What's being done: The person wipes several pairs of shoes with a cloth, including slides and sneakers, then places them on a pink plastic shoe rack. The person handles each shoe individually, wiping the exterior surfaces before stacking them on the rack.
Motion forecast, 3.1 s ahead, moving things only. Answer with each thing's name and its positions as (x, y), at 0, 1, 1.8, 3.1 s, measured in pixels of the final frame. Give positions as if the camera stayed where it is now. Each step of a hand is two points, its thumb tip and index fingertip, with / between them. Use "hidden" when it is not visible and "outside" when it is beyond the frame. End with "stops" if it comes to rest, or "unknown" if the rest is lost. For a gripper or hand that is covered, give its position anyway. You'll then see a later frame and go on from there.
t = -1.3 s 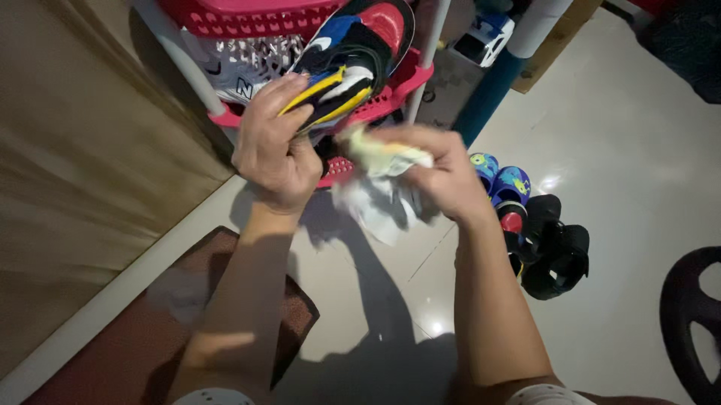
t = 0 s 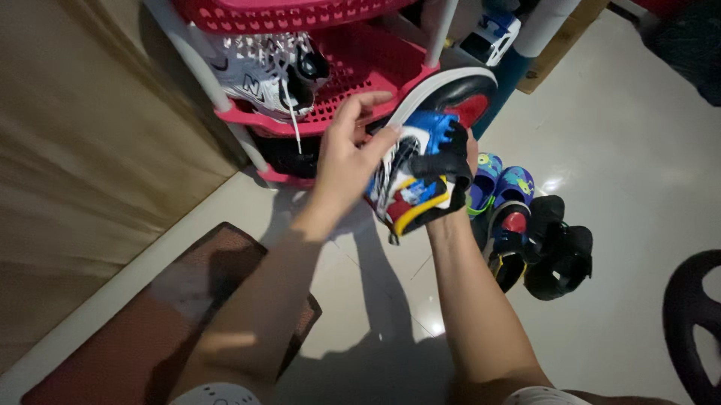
multicolored high-top sneaker: (428, 152) (381, 159) (380, 191) (361, 122)
white and yellow cloth: hidden (454, 113) (400, 104) (460, 83)
left hand: (397, 135)/(398, 110) (354, 137)/(373, 132) (373, 150)/(379, 127) (321, 111)/(345, 103)
right hand: (444, 123)/(429, 113) (464, 125)/(457, 88) (420, 141)/(395, 101) (464, 120)/(457, 76)

